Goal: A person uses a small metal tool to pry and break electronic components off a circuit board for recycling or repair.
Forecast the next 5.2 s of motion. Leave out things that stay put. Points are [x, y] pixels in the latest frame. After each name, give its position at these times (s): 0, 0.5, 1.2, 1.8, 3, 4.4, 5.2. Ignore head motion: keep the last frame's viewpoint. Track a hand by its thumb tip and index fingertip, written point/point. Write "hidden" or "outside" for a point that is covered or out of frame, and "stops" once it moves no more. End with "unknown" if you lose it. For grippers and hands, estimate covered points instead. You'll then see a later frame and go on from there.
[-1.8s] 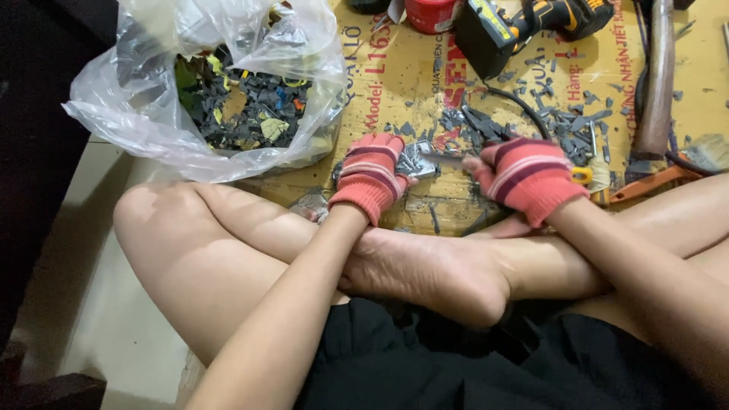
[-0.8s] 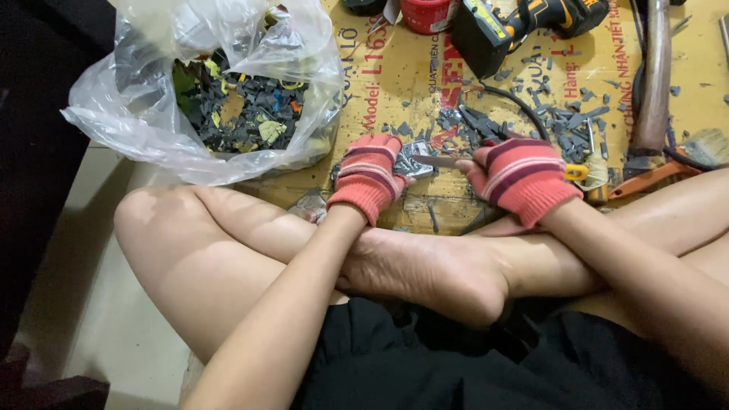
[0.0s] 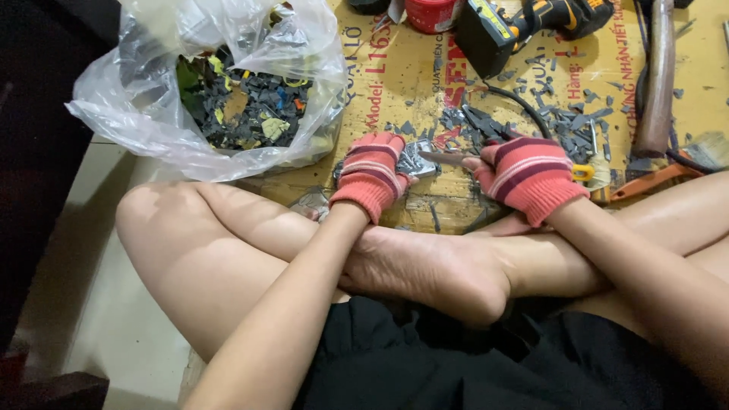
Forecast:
left hand: [405, 175]/[401, 149] [406, 176]/[400, 150] [406, 175]/[400, 149] [405, 176]/[400, 150] [406, 175]/[398, 150] [407, 176]/[384, 148] [409, 173]/[393, 146]
right hand: [473, 158]/[488, 171] [480, 164]/[486, 174] [479, 163]/[487, 172] [480, 166]/[490, 175] [464, 159]/[472, 171] [469, 168]/[480, 173] [474, 161]/[485, 172]

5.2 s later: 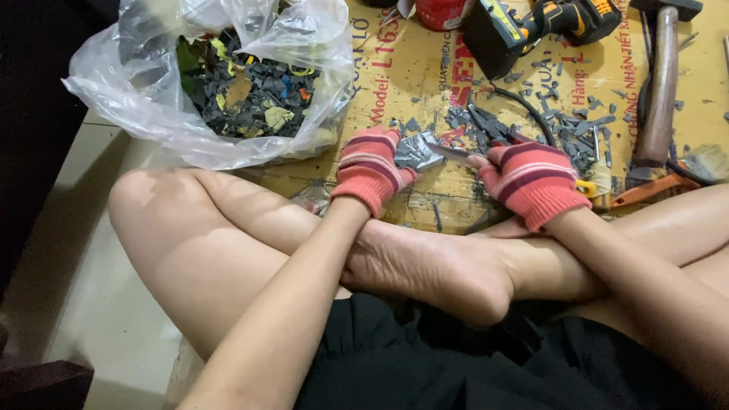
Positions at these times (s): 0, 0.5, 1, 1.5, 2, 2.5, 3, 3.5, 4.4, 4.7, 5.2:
small knife with yellow handle: [462, 155] [458, 151] [442, 148] [431, 139] [432, 141] [471, 116] [474, 165] [486, 185] [479, 180] [486, 169] [484, 173]
left hand: [414, 169]/[399, 142] [415, 170]/[399, 145] [420, 160]/[396, 137] [419, 158]/[394, 137] [418, 159]/[393, 138] [413, 176]/[404, 147] [404, 180]/[404, 150] [410, 189]/[410, 149] [436, 184]/[413, 154] [428, 173]/[412, 156] [436, 189]/[411, 158]
right hand: [480, 161]/[489, 172] [470, 158]/[481, 170] [450, 157]/[462, 172] [435, 152]/[447, 163] [436, 149]/[447, 164] [472, 143]/[472, 143] [501, 169]/[498, 158] [499, 187]/[505, 179] [504, 183]/[499, 176] [506, 176]/[500, 171] [498, 179]/[503, 172]

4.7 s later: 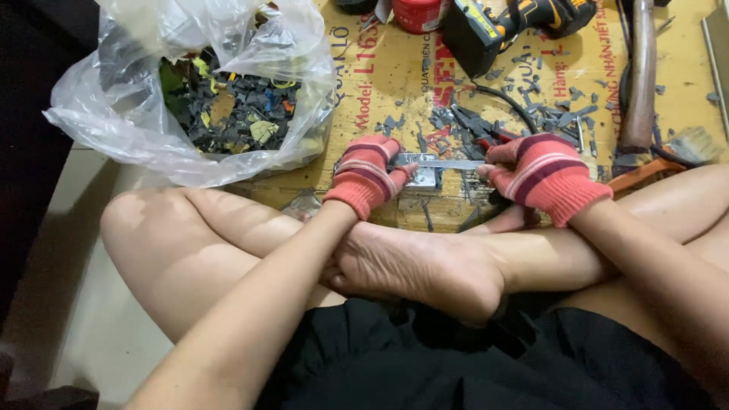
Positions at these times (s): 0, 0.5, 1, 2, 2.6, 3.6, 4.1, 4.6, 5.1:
small knife with yellow handle: [470, 165] [468, 170] [465, 161] [458, 160] [479, 152] [446, 155] [445, 159] [456, 151] [458, 159]
left hand: [414, 173]/[397, 157] [422, 189]/[396, 160] [417, 183]/[397, 159] [415, 184]/[398, 158] [414, 181]/[400, 162] [414, 188]/[409, 142] [415, 186]/[411, 142] [413, 185]/[420, 136] [413, 183]/[422, 142]
right hand: [490, 171]/[484, 166] [482, 175]/[487, 167] [494, 156]/[486, 153] [481, 161]/[475, 160] [491, 168]/[490, 164] [457, 157]/[467, 166] [457, 161]/[467, 171] [472, 154]/[482, 166] [473, 158]/[484, 173]

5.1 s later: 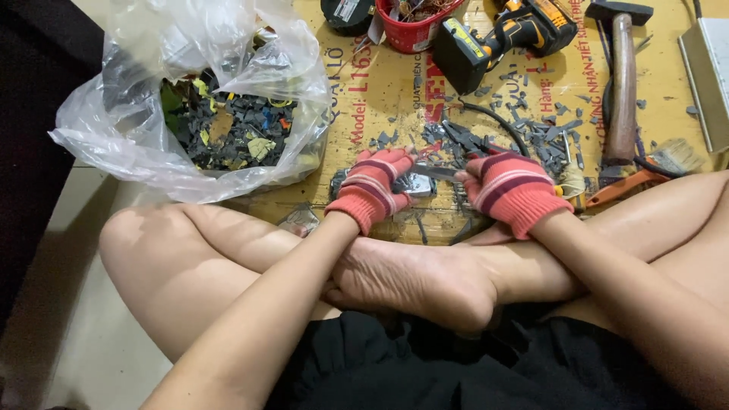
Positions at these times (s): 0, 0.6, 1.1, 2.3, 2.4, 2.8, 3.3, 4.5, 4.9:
small knife with yellow handle: [450, 174] [451, 172] [454, 169] [454, 157] [432, 146] [379, 138] [366, 129] [372, 124] [351, 130]
left hand: [407, 198]/[415, 158] [407, 202]/[418, 161] [409, 203]/[384, 138] [382, 185]/[370, 158] [346, 180]/[339, 172] [138, 171]/[127, 157] [52, 171]/[59, 162] [151, 171]/[176, 161] [65, 191]/[70, 169]
right hand: [464, 173]/[476, 187] [465, 173]/[475, 185] [466, 173]/[477, 188] [461, 172]/[464, 164] [445, 164]/[450, 153] [387, 154]/[400, 146] [370, 141]/[387, 145] [375, 138]/[388, 138] [354, 143]/[369, 138]

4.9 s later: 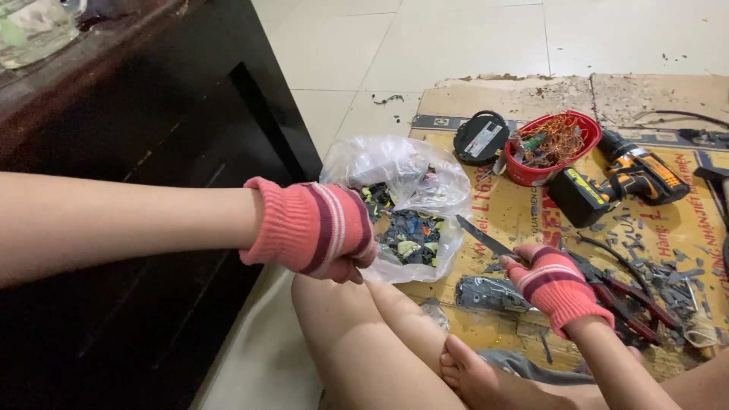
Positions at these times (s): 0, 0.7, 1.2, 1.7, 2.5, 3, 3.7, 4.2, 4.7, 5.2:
small knife with yellow handle: [497, 247] [519, 240] [540, 233] [521, 245] [573, 273] [581, 292] [566, 287] [557, 292] [556, 291] [560, 283]
left hand: [363, 280]/[353, 262] [446, 215]/[425, 210] [426, 212]/[406, 216] [397, 239]/[383, 232] [484, 275]/[474, 264] [541, 321]/[523, 270] [527, 313]/[513, 276] stops
right hand: [503, 259]/[508, 255] [528, 259]/[533, 252] [533, 260]/[539, 255] [506, 268]/[523, 251] [588, 287]/[578, 279] [601, 297]/[608, 300] [587, 295]/[593, 303] [584, 296]/[587, 301] [575, 293]/[591, 303] [579, 291]/[585, 300]

